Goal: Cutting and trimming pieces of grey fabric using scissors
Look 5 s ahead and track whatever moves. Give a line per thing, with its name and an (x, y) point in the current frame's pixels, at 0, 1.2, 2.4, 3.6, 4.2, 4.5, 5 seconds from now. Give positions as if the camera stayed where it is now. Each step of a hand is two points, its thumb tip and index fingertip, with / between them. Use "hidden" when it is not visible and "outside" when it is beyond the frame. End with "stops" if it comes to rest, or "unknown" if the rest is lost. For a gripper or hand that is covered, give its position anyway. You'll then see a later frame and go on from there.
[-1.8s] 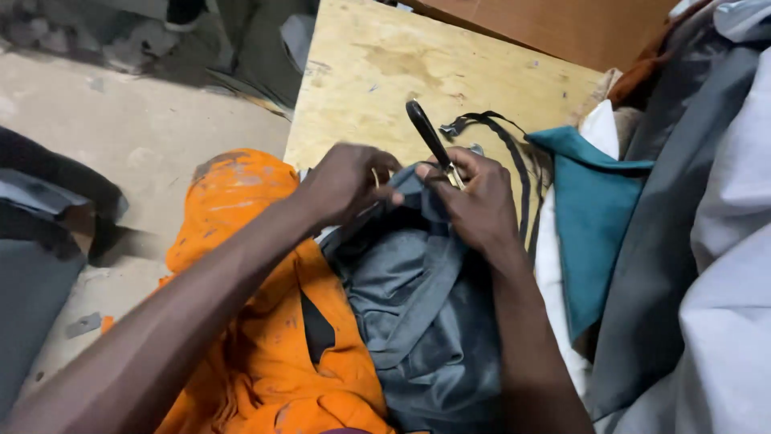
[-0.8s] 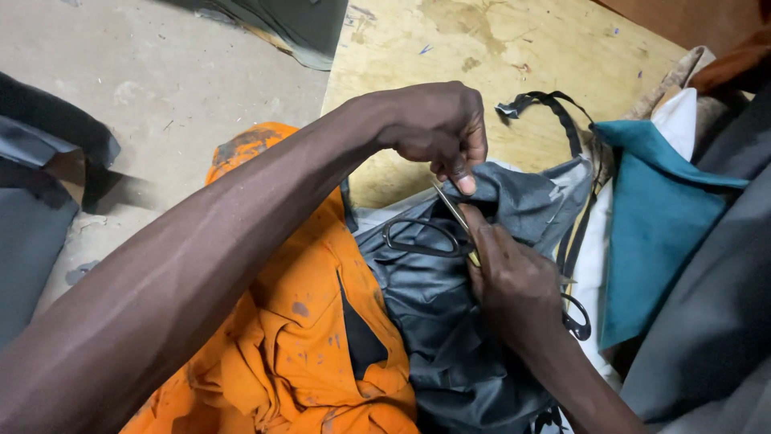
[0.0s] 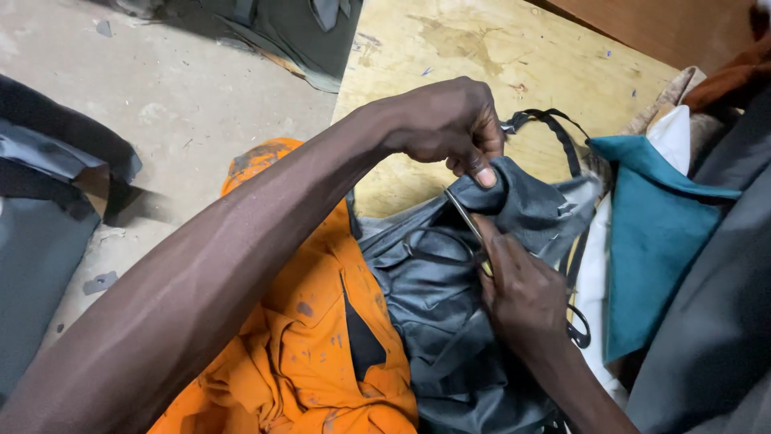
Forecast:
black-handled scissors: (484, 257) (512, 257) (538, 263) (673, 211) (665, 233) (694, 295) (592, 287)
grey velvet fabric piece: (452, 289) (477, 285) (498, 286) (487, 256) (501, 274) (487, 274) (487, 268)
left hand: (493, 189)/(478, 179) (567, 151)/(565, 147) (616, 145)/(602, 144) (449, 362)/(449, 359) (505, 242)/(507, 250) (489, 217)/(504, 144) (494, 151)/(466, 156)
right hand: (488, 264)/(476, 216) (512, 266)/(503, 218) (539, 274)/(536, 221) (634, 196)/(651, 214) (637, 231)/(663, 229) (655, 272)/(659, 292) (571, 286)/(592, 271)

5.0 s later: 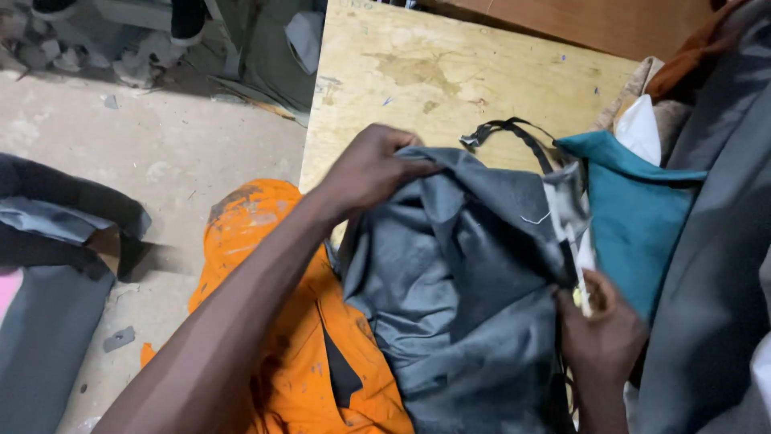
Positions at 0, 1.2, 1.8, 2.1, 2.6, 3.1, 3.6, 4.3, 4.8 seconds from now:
black-handled scissors: (579, 289) (485, 205) (506, 307) (454, 270) (444, 242) (447, 240) (447, 231) (490, 247) (512, 237)
grey velvet fabric piece: (464, 283) (430, 277) (433, 271) (426, 281) (416, 266) (420, 259) (415, 259) (434, 250) (447, 234)
left hand: (442, 172)/(415, 180) (462, 167)/(416, 173) (460, 147)/(437, 149) (449, 147)/(437, 141) (452, 149)/(440, 143) (461, 130)/(440, 126) (463, 124)/(440, 121) (503, 70)/(481, 72) outside/(535, 2)
right hand: (557, 291)/(579, 273) (454, 199)/(459, 196) (464, 283)/(453, 274) (441, 276)/(437, 243) (440, 253)/(431, 213) (448, 251)/(433, 215) (449, 245)/(432, 218) (483, 258)/(464, 209) (509, 250)/(490, 204)

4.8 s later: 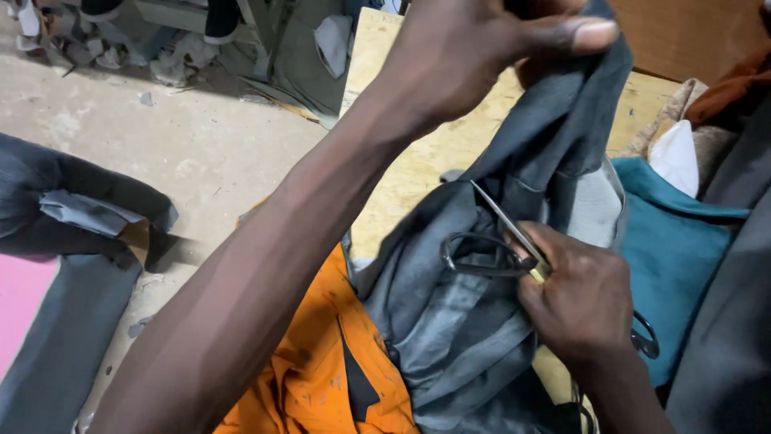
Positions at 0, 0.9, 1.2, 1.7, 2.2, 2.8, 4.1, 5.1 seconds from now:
black-handled scissors: (532, 263) (654, 243) (696, 221) (532, 321) (513, 298) (588, 285) (462, 266) (441, 159)
grey velvet fabric piece: (470, 265) (502, 292) (509, 286) (474, 275) (455, 263) (484, 261) (464, 269) (468, 271)
left hand: (606, 37)/(575, 42) (671, 166)/(650, 147) (427, 288)/(397, 275) (408, 293)/(383, 281) (380, 272)/(368, 255) (400, 314)/(394, 292) (419, 218)/(381, 216) (414, 313)/(414, 294)
right hand: (529, 275)/(512, 228) (608, 209)/(618, 224) (654, 181)/(662, 191) (481, 317)/(548, 297) (508, 306)/(519, 301) (573, 284)/(630, 274) (485, 283)/(430, 236) (446, 177)/(451, 169)

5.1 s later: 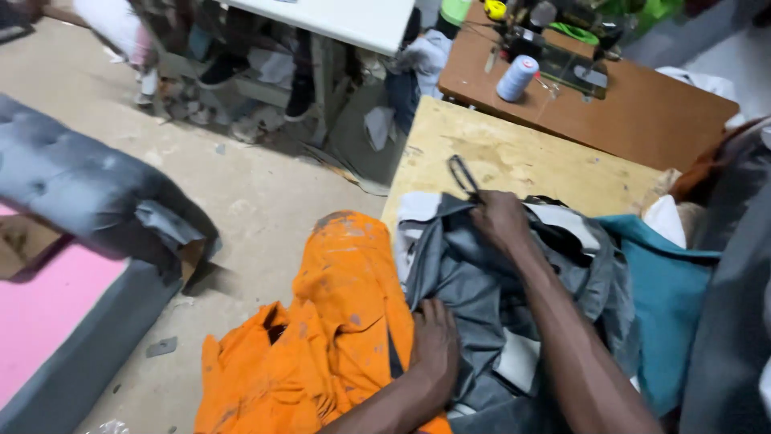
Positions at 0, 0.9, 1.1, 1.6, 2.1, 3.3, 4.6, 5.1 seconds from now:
black-handled scissors: (476, 195) (499, 204) (496, 203) (524, 259) (455, 278) (471, 268) (451, 245) (464, 257)
grey velvet fabric piece: (494, 289) (503, 306) (514, 301) (488, 284) (478, 282) (480, 279) (471, 258) (467, 241)
left hand: (443, 325)/(443, 312) (451, 364)/(443, 370) (458, 290)/(444, 278) (430, 238)/(404, 239) (432, 238)/(408, 240) (433, 215)/(420, 221) (440, 187)/(426, 195) (443, 166)/(395, 167)
right hand: (480, 208)/(483, 205) (498, 215)/(501, 207) (493, 221)/(499, 208) (497, 258)/(510, 273) (459, 279)/(435, 258) (469, 272)/(444, 251) (454, 241)/(424, 224) (472, 265)/(450, 239)

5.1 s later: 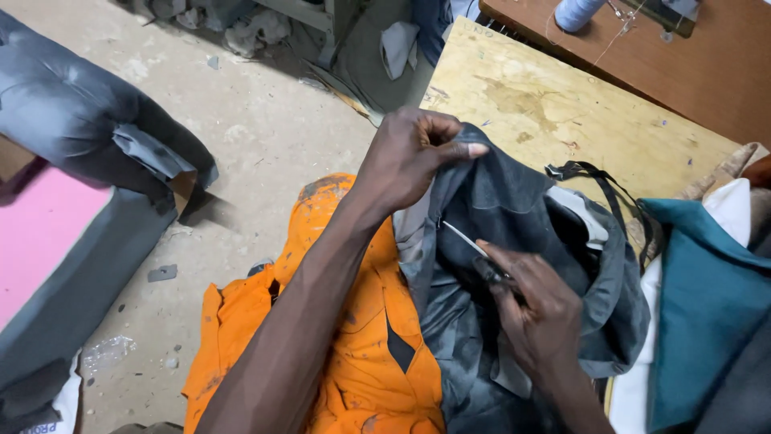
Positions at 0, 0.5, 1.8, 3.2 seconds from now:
black-handled scissors: (496, 268) (531, 298) (563, 229) (614, 235)
grey velvet fabric piece: (506, 259) (507, 274) (512, 291) (511, 306)
left hand: (489, 149)/(422, 146) (469, 218)/(437, 210) (447, 307)/(437, 268) (432, 310)/(411, 305)
right hand: (504, 277)/(481, 245) (509, 287)/(501, 279) (536, 228)/(547, 222) (594, 231)/(610, 215)

